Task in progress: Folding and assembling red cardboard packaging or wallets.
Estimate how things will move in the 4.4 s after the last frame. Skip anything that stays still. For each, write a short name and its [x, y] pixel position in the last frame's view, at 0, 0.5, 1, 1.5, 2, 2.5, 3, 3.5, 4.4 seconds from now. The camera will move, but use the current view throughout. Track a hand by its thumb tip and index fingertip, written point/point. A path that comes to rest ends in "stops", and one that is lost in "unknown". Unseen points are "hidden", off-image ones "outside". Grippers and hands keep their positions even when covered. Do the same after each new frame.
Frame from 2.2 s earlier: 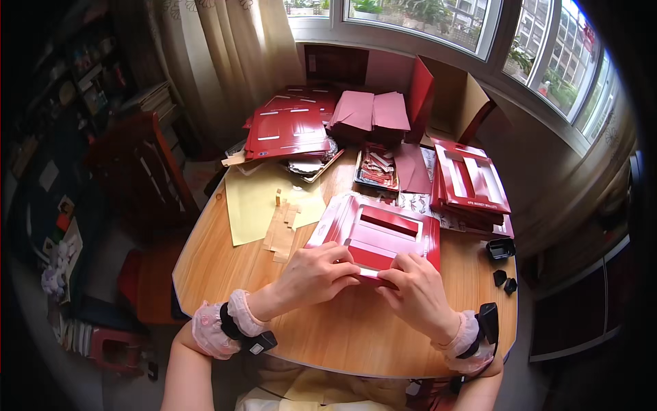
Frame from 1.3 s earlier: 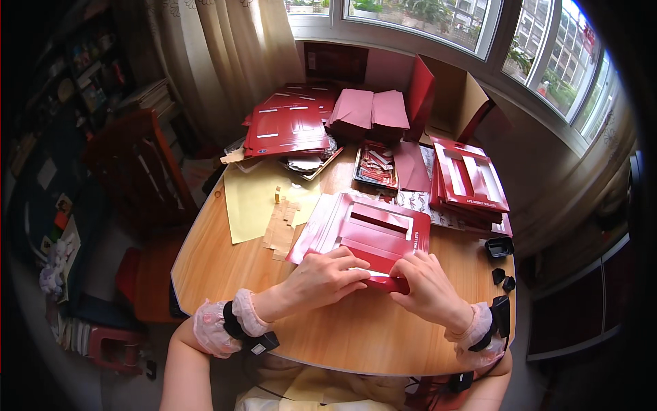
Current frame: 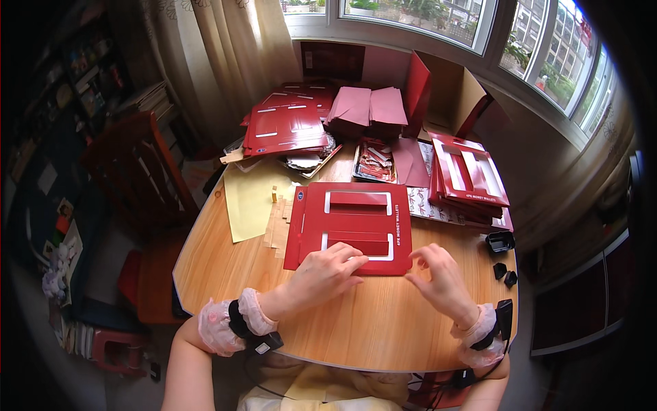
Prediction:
red cardboard wallet sleeve: [349, 229] [346, 230] [351, 229] [355, 231] [361, 236] [356, 240] [348, 240] [352, 243] [372, 243]
left hand: [360, 279]/[366, 260] [363, 279]/[370, 258] [367, 278]/[372, 256] [369, 284]/[376, 262] [371, 290]/[378, 268] [374, 290]/[380, 276] [371, 285]/[373, 274] [370, 289]/[368, 277] [360, 283]/[356, 271]
right hand: [408, 278]/[412, 258] [401, 268]/[409, 244] [394, 285]/[403, 266] [391, 285]/[397, 260] [387, 295]/[391, 278] [390, 291]/[397, 278] [400, 291]/[416, 275] [394, 292]/[394, 282] [398, 286]/[401, 274]

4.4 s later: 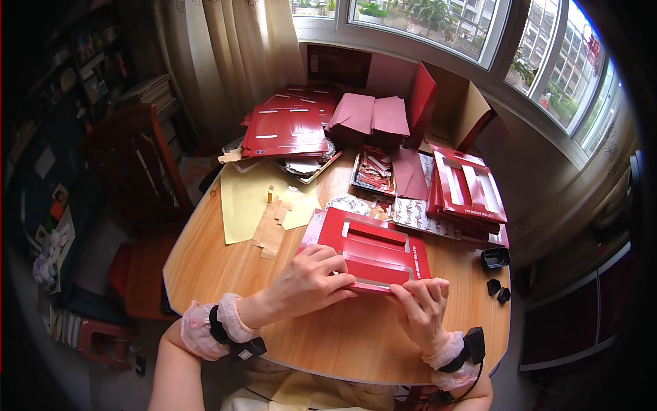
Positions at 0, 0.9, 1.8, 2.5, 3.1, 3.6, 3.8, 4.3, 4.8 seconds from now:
left hand: [352, 292]/[349, 280] [350, 295]/[351, 284] [352, 295]/[352, 290] [350, 293]/[354, 286] [349, 294]/[347, 286] [348, 292]/[347, 284] [349, 291]/[347, 283] [348, 289]/[344, 281] [329, 270]/[328, 260]
right hand: [391, 297]/[395, 285] [384, 298]/[388, 287] [381, 299]/[384, 288] [388, 296]/[394, 288] [391, 297]/[393, 287] [393, 293]/[398, 283] [397, 293]/[403, 283] [398, 290]/[404, 280] [437, 262]/[431, 254]

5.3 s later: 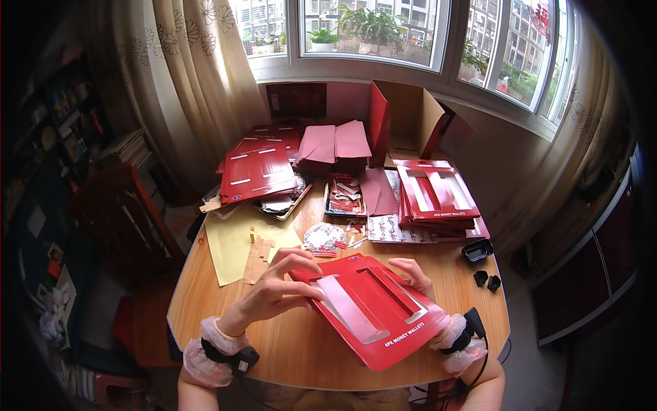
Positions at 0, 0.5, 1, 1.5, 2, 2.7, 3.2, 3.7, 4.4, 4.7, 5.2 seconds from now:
red cardboard wallet sleeve: [370, 306] [371, 280] [361, 283] [348, 285] [363, 294] [371, 275] [374, 265] [381, 275] stops
left hand: [315, 309]/[323, 297] [316, 294]/[330, 262] [336, 332]/[347, 312] [312, 300]/[330, 299] [325, 302]/[302, 270] [342, 323]/[350, 303] [346, 322]/[350, 309] [345, 310]/[349, 302] [345, 310]/[350, 301] [350, 316]/[356, 309] [347, 312]/[352, 304]
right hand: [388, 294]/[395, 257] [408, 285]/[406, 268] [403, 290]/[399, 276] [380, 324]/[377, 309] [387, 332]/[390, 327] [364, 325]/[380, 312] [363, 320]/[379, 309] [359, 316]/[367, 303] [358, 319]/[364, 304] [357, 323]/[363, 305] [371, 328]/[375, 316]

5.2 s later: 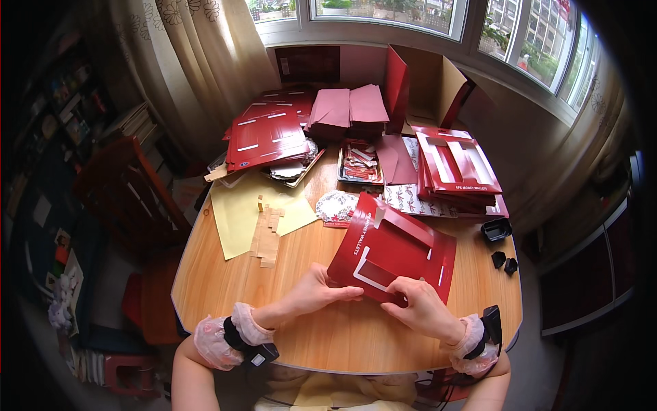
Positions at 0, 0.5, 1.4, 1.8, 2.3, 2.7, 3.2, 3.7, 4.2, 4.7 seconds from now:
red cardboard wallet sleeve: [394, 252] [390, 251] [369, 216] [365, 213] [365, 205] [360, 206] [365, 213] [366, 224] [355, 237] [342, 247]
left hand: [359, 289]/[365, 281] [360, 291]/[363, 279] [338, 274]/[339, 257] [333, 262]/[333, 246] [334, 262]/[333, 244] [332, 259]/[330, 239] [343, 270]/[340, 255] [347, 266]/[347, 258] [346, 276]/[338, 271] [360, 295]/[358, 277]
right hand: [384, 307]/[389, 294] [382, 306]/[385, 294] [426, 277]/[432, 268] [413, 273]/[424, 254] [414, 271]/[423, 252] [414, 266]/[416, 257] [410, 260]/[406, 251] [415, 253]/[409, 246] [397, 267]/[392, 261] [383, 283]/[380, 282]

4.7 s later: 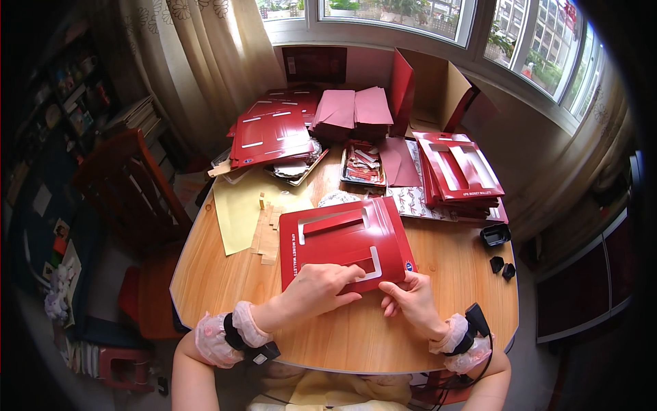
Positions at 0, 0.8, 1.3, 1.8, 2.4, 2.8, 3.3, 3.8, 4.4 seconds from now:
red cardboard wallet sleeve: [344, 247] [337, 252] [342, 271] [344, 274] [342, 272] [340, 273] [341, 273] [352, 274] [355, 278]
left hand: [359, 294]/[359, 277] [356, 303]/[355, 283] [356, 323]/[360, 303] [356, 327]/[359, 306] [356, 325]/[357, 305] [355, 325]/[361, 305] [355, 325]/[359, 305] [329, 326]/[342, 306] [328, 338]/[349, 311]
right hand: [383, 283]/[379, 283] [373, 303]/[369, 291] [376, 325]/[372, 309] [376, 328]/[371, 312] [374, 326]/[371, 314] [387, 319]/[382, 303] [377, 328]/[370, 313] [377, 328]/[371, 313] [370, 333]/[358, 314]

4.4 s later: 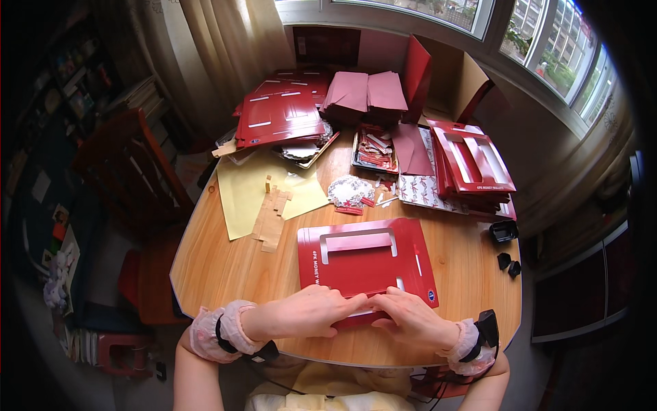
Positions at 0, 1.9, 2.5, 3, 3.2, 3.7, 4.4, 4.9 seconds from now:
red cardboard wallet sleeve: [364, 268] [368, 262] [417, 224] [402, 246] [388, 245] [454, 238] [383, 232] [384, 265]
left hand: [333, 330]/[357, 303] [346, 304]/[345, 295] [289, 197]/[295, 178] [322, 215]/[334, 193] [325, 218]/[323, 181] [338, 225]/[338, 190] [335, 232]/[320, 186] [342, 234]/[329, 194]
right hand: [377, 326]/[366, 306] [371, 317]/[367, 305] [456, 288]/[450, 264] [478, 278]/[449, 255] [464, 257]/[438, 239] [486, 299]/[469, 246] [388, 287]/[387, 250] [434, 245]/[448, 219]

